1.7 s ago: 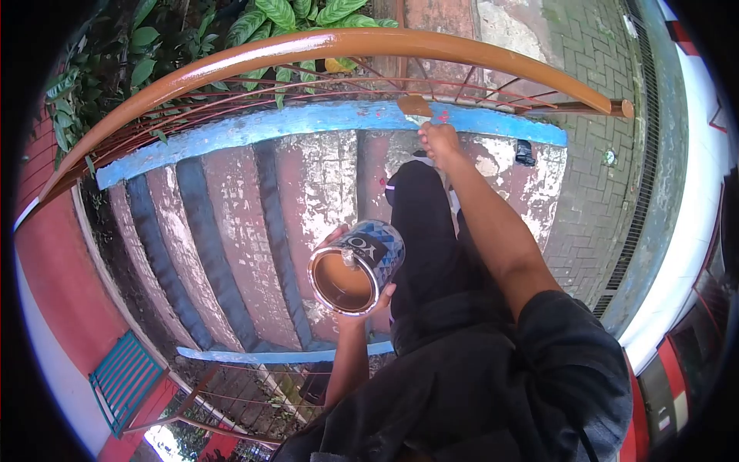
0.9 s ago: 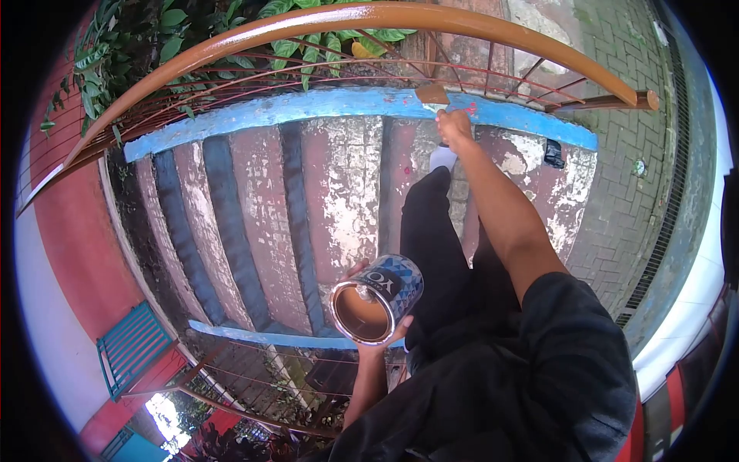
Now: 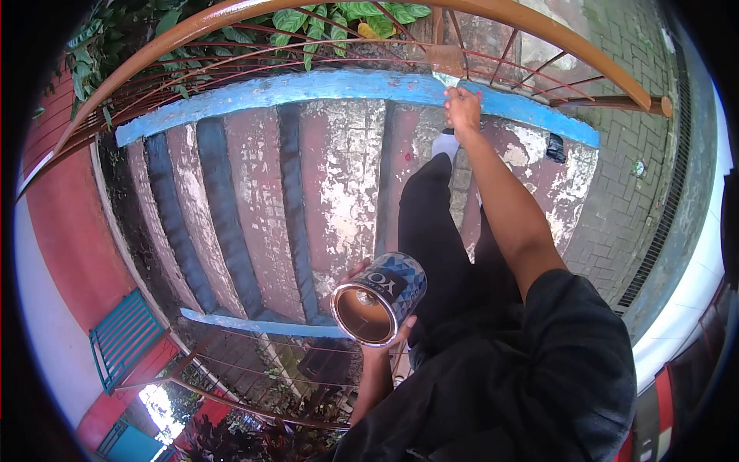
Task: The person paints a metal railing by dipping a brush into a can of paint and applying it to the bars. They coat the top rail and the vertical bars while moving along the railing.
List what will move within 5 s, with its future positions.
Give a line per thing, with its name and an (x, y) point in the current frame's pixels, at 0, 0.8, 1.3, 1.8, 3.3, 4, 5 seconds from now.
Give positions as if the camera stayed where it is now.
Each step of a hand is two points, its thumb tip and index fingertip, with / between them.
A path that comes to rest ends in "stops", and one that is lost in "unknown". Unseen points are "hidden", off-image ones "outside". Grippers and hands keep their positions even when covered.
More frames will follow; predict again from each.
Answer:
blue patterned paint can: (379, 300) (384, 295) (388, 293) (382, 298) (393, 284) (406, 286) (420, 281)
flat paintbrush: (447, 76) (495, 80) (477, 75) (493, 78) (489, 103) (497, 81) (541, 97)
left hand: (416, 320)/(345, 273) (420, 314)/(352, 265) (423, 313)/(357, 262) (417, 317)/(352, 270) (428, 306)/(362, 257) (441, 310)/(377, 256) (453, 308)/(395, 247)
right hand: (448, 87)/(445, 94) (489, 88)/(484, 96) (478, 84)/(475, 91) (491, 83)/(488, 90) (492, 109)/(489, 115) (498, 92)/(492, 96) (537, 105)/(533, 108)

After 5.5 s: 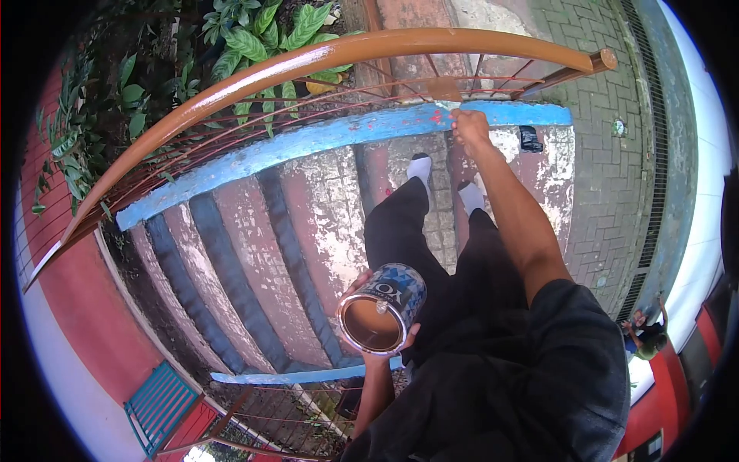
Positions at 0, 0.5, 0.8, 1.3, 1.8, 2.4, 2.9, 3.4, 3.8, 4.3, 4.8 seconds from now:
blue patterned paint can: (382, 310) (383, 310) (381, 315) (387, 310) (389, 304) (394, 296) (404, 293) (413, 302) (418, 321) (453, 355) (454, 344)
flat paintbrush: (448, 104) (449, 101) (467, 97) (449, 114) (461, 95) (468, 113) (472, 100) (460, 98) (477, 148) (588, 268) (616, 211)
left hand: (421, 327)/(354, 285) (423, 327)/(358, 288) (421, 334)/(353, 293) (424, 326)/(358, 288) (427, 325)/(359, 279) (434, 315)/(367, 272) (441, 316)/(375, 267) (449, 323)/(383, 278) (453, 338)/(397, 298) (480, 370)/(430, 331) (480, 358)/(426, 320)
right hand: (451, 110)/(450, 116) (453, 108)/(451, 114) (468, 103)/(465, 110) (455, 119)/(455, 127) (464, 107)/(462, 113) (470, 120)/(469, 127) (474, 110)/(469, 116) (463, 107)/(461, 115) (481, 159)/(481, 164) (584, 264)/(577, 276) (623, 197)/(611, 212)

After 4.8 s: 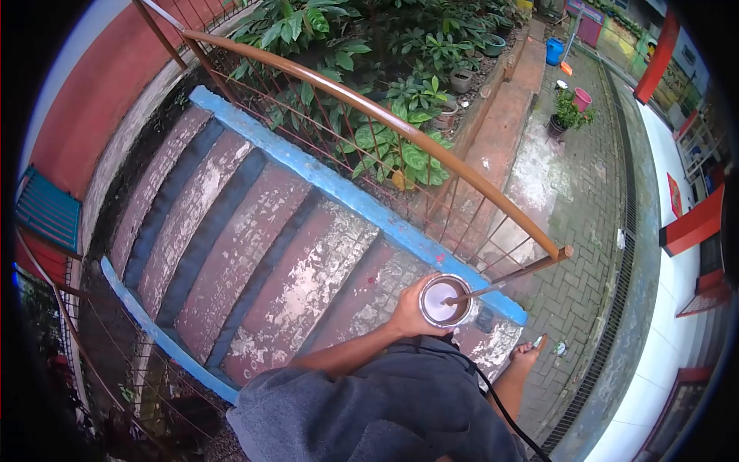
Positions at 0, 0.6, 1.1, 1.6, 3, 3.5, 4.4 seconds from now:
blue patterned paint can: (445, 303) (455, 268) (453, 229) (458, 246) (488, 247) (494, 245) (469, 258)
flat paintbrush: (537, 345) (519, 340) (517, 310) (508, 278) (499, 258) (489, 262) (498, 260)
left hand: (451, 326)/(443, 275) (461, 293)/(454, 245) (460, 253)/(456, 210) (472, 268)/(449, 229) (498, 271)/(481, 227) (500, 269)/(488, 221) (477, 282)/(464, 243)
right hand: (545, 337)/(533, 345) (514, 348)/(507, 347) (516, 318)/(510, 319) (503, 281)/(500, 284) (498, 262)/(492, 266) (489, 266)/(485, 271) (497, 266)/(492, 266)

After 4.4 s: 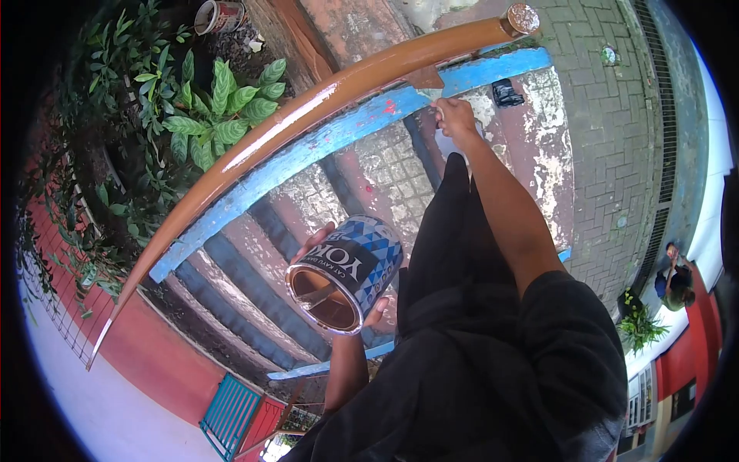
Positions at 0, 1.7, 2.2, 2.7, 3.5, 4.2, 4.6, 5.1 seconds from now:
blue patterned paint can: (344, 275) hidden hidden (377, 306) (373, 354) (349, 372) (343, 371) (350, 369)
flat paintbrush: (430, 91) (470, 66) (476, 87) (481, 73) (563, 171) (504, 233) (455, 327) (418, 431)
right hand: (436, 102)/(431, 107) (476, 77)/(470, 82) (477, 93)/(488, 95) (488, 82)/(485, 85) (563, 192)/(563, 175) (509, 256)/(509, 237) (474, 342)/(478, 332) (433, 451)/(435, 444)

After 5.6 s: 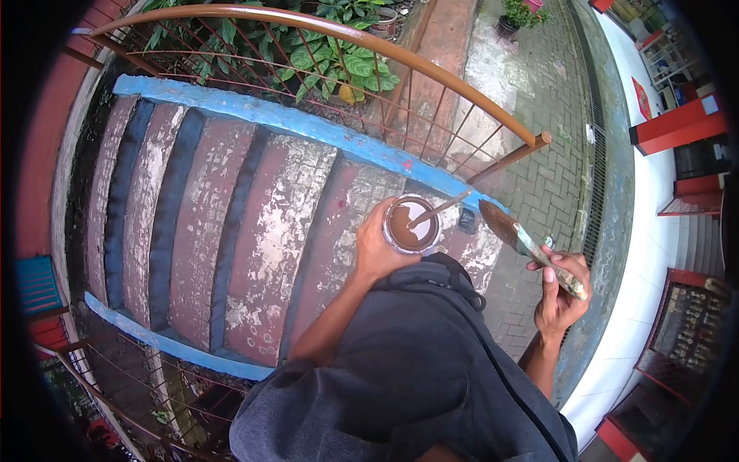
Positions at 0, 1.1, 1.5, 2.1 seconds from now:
blue patterned paint can: (412, 225) (439, 243) (439, 243) (444, 247)
flat paintbrush: (527, 245) (467, 250) (475, 251) (464, 255)
left hand: (422, 249)/(395, 198) (444, 264)/(433, 209) (443, 266)/(429, 211) (447, 264)/(438, 212)
right hand: (545, 266)/(553, 257) (476, 250)/(485, 241) (498, 252)/(505, 243) (470, 251)/(480, 245)

